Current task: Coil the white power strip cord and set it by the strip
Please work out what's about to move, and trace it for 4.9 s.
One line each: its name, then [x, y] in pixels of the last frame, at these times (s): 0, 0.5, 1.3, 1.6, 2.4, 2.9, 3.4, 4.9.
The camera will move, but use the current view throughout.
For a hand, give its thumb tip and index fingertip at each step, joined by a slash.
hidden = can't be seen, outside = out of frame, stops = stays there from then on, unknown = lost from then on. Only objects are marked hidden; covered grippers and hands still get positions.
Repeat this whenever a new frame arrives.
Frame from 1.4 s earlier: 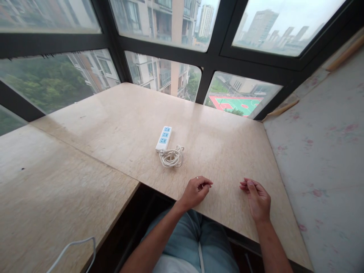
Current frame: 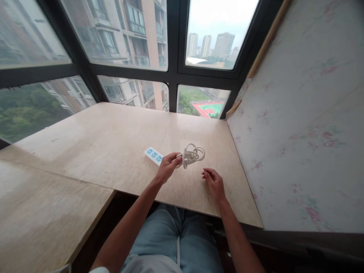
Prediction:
white power strip with blue sockets: [155, 156] [161, 158] [161, 157] [159, 158] [157, 159] [157, 159] [164, 155] [140, 139]
white power cord with plug: [192, 155] [200, 154] [197, 157] [194, 151] [186, 146] [191, 153] [198, 160] [199, 159]
left hand: [183, 157]/[185, 157] [195, 156]/[196, 156] [190, 155]/[191, 155] [184, 149]/[185, 151] [183, 151]/[181, 145] [183, 158]/[182, 155] [191, 165]/[191, 168] [155, 151]/[156, 154]
right hand: [205, 172]/[204, 170] [205, 164]/[205, 159] [217, 154]/[214, 161] [215, 152]/[213, 149] [204, 157]/[199, 156] [209, 153]/[210, 167] [206, 158]/[206, 152] [221, 152]/[221, 155]

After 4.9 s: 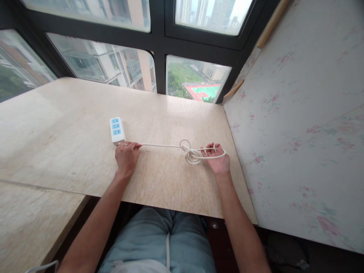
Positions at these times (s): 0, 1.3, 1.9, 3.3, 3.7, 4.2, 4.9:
left hand: [139, 144]/[140, 147] [190, 154]/[182, 143] [187, 153]/[181, 146] [187, 152]/[186, 153] stops
right hand: [218, 144]/[218, 148] [195, 163]/[195, 164] [208, 161]/[205, 162] [196, 155]/[194, 157] [195, 156]/[194, 157] [191, 157]/[190, 161] [194, 159]/[193, 160]

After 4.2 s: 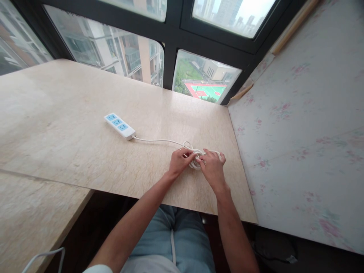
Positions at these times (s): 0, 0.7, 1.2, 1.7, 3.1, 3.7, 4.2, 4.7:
white power cord with plug: [196, 158] [198, 157] [196, 157] [195, 158] [178, 153] [178, 155] [179, 156] [174, 153]
left hand: [196, 154]/[194, 155] [195, 152]/[194, 153] [194, 153]/[194, 153] [192, 156]/[193, 153] [171, 150]/[174, 144] [172, 150]/[173, 145] [172, 152]/[172, 148] [168, 149]/[167, 148]
right hand: [199, 156]/[198, 160] [203, 158]/[200, 159] [201, 159]/[199, 158] [198, 158]/[194, 157] [204, 167]/[201, 169] [210, 164]/[210, 159] [195, 150]/[195, 138] [215, 174]/[212, 170]

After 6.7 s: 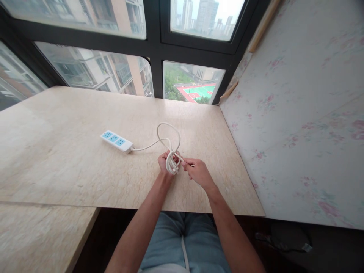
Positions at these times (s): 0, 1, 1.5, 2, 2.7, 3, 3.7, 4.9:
white power cord with plug: [172, 161] [172, 159] [173, 160] [173, 161] [179, 161] [181, 162] [181, 165] [185, 166]
right hand: [183, 162]/[177, 161] [187, 184]/[189, 178] [186, 169]/[184, 164] [176, 161]/[182, 151] [183, 153]/[189, 155] [189, 155]/[188, 150] [184, 142]/[185, 139] [183, 134]/[180, 130]

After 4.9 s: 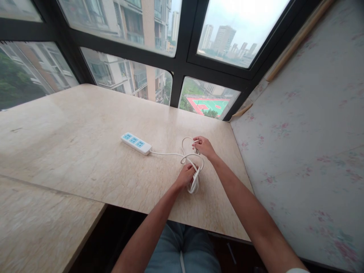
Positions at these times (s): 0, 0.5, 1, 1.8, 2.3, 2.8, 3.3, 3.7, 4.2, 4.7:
white power cord with plug: [194, 177] [196, 177] [197, 181] [197, 178] [197, 179] [196, 179] [197, 176] [198, 174] [197, 170] [188, 170]
left hand: [200, 166]/[196, 172] [201, 166]/[197, 172] [199, 167]/[195, 173] [198, 166]/[197, 170] [199, 167]/[197, 171] [199, 166]/[198, 170] [195, 169]/[197, 166] [198, 166]/[199, 161] [172, 152]/[174, 154] [157, 153]/[157, 154]
right hand: [195, 145]/[193, 141] [198, 142]/[197, 140] [186, 160]/[185, 164] [225, 139]/[227, 140] [221, 158]/[224, 158] [220, 163]/[225, 160] [209, 180]/[204, 176] [214, 179]/[212, 178] [219, 177]/[218, 177] [221, 177]/[218, 177]

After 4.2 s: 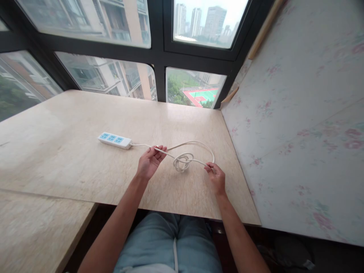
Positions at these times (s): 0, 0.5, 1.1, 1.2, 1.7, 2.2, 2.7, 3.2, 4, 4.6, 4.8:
white power strip with blue sockets: [115, 140] [102, 137] [102, 141] stops
white power cord with plug: [183, 162] [173, 162] [172, 164] [172, 164] [173, 163] [180, 173] [178, 173] [175, 164] [186, 167] [182, 173] [182, 171]
left hand: [155, 147]/[156, 148] [142, 150]/[140, 150] [137, 159]/[136, 157] [141, 160]/[139, 156] [177, 179]/[179, 168] [180, 185]/[184, 176] [180, 186]/[183, 175] [172, 166]/[175, 166] [189, 170]/[190, 167] [180, 180]/[182, 174] [179, 175]/[182, 170]
right hand: [206, 166]/[206, 166] [207, 165]/[205, 166] [202, 167]/[201, 164] [203, 167]/[202, 161] [200, 172]/[199, 167] [187, 159]/[183, 164] [171, 160]/[171, 166] [186, 154]/[178, 152] [189, 166]/[189, 167] [193, 177]/[189, 179] [198, 178]/[195, 182]

